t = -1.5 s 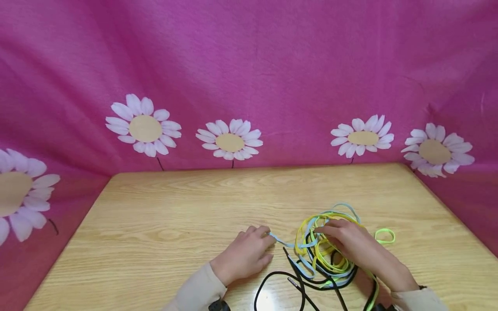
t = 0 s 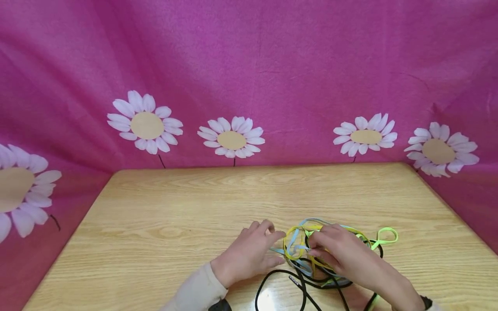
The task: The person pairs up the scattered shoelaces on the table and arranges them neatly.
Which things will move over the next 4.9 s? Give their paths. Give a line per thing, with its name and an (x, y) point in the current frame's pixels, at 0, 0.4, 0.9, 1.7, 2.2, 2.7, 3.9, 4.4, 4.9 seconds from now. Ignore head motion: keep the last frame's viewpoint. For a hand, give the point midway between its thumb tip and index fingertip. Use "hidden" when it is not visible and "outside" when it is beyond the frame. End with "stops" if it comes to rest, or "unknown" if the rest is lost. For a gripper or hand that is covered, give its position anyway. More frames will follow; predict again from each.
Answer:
light blue shoelace: (299, 233) (301, 227) (301, 226) (304, 222) (304, 216) (292, 210) (280, 204) (277, 204) (277, 190)
left hand: (287, 244) (290, 256) (275, 243) (249, 217) (228, 208) (209, 200) (162, 192) (157, 201) (169, 188)
right hand: (309, 248) (309, 252) (317, 246) (346, 229) (356, 224) (368, 220) (407, 212) (403, 204) (390, 189)

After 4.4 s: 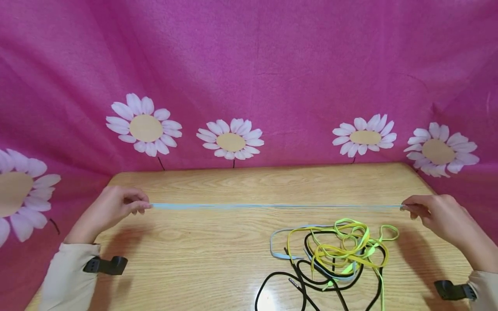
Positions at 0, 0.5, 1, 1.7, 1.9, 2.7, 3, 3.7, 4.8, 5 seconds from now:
light blue shoelace: (276, 206) (277, 192) (272, 196) (270, 199) (271, 199) (273, 199) stops
left hand: (156, 203) (168, 191) (172, 191) (170, 197) (176, 197) (174, 199) (175, 199) (177, 192) (264, 240) (268, 246)
right hand: (402, 205) (390, 190) (377, 191) (370, 195) (370, 195) (378, 197) (379, 197) (379, 196) (353, 227) (354, 233)

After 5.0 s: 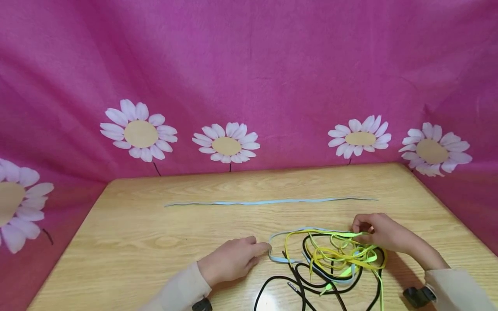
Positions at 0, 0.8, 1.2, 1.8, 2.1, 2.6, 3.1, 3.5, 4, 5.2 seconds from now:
light blue shoelace: (277, 259) (288, 254) (303, 244) (320, 253) (321, 252) (316, 249) (306, 225) (298, 220) (284, 218) (279, 202)
left hand: (266, 250) (248, 261) (236, 255) (227, 245) (244, 265) (228, 255) (199, 232) (179, 225) (155, 215) (171, 204)
right hand: (352, 234) (352, 234) (359, 232) (372, 228) (371, 230) (376, 226) (384, 220) (397, 215) (409, 211) (383, 201)

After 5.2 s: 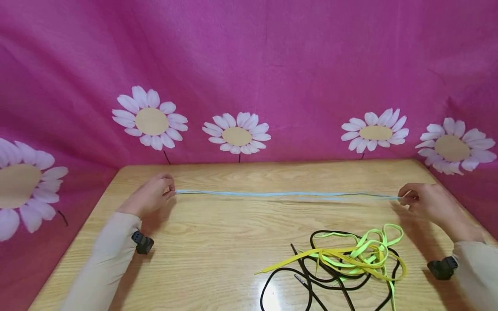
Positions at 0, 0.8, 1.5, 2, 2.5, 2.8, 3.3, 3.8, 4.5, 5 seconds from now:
light blue shoelace: (287, 195) (282, 197) (281, 197) (276, 197) stops
left hand: (180, 193) (182, 193) (182, 192) (173, 196) (173, 197) (173, 196) (174, 195) (174, 195) (166, 199) (188, 208)
right hand: (396, 199) (382, 192) (385, 194) (381, 193) stops

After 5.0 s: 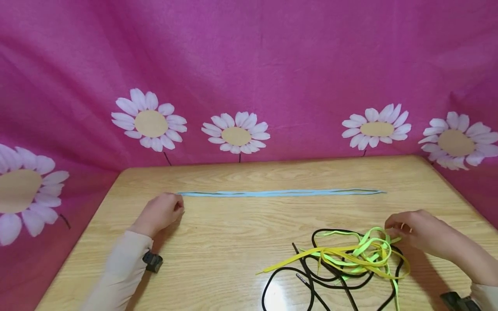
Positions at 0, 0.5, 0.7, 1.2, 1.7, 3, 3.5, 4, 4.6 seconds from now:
neon green shoelace: (364, 245) (363, 247) (344, 252) (324, 257) (314, 278) (335, 246) (334, 249) (334, 235) (335, 234)
left hand: (189, 209) (221, 220) (226, 224) (227, 230) (229, 231) (303, 256) (293, 260) (289, 236) (286, 244)
right hand: (385, 230) (369, 246) (349, 247) (293, 288) (304, 286) (357, 237) (364, 241) (378, 232) (391, 229)

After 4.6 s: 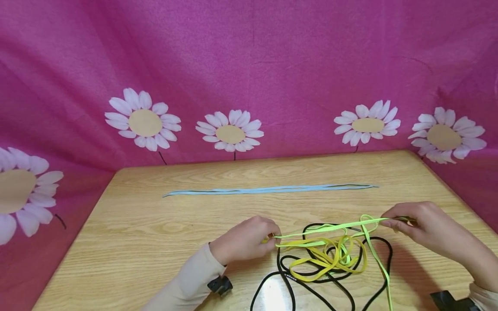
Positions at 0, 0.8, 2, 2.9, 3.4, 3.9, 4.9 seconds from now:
neon green shoelace: (328, 229) (308, 223) (308, 246) (286, 212) (283, 211) (278, 216) (281, 210)
left hand: (280, 239) (258, 229) (228, 251) (157, 216) (160, 215) (160, 210) (170, 212)
right hand: (381, 222) (396, 216) (401, 211) (412, 204) (406, 205) (393, 200) (388, 200)

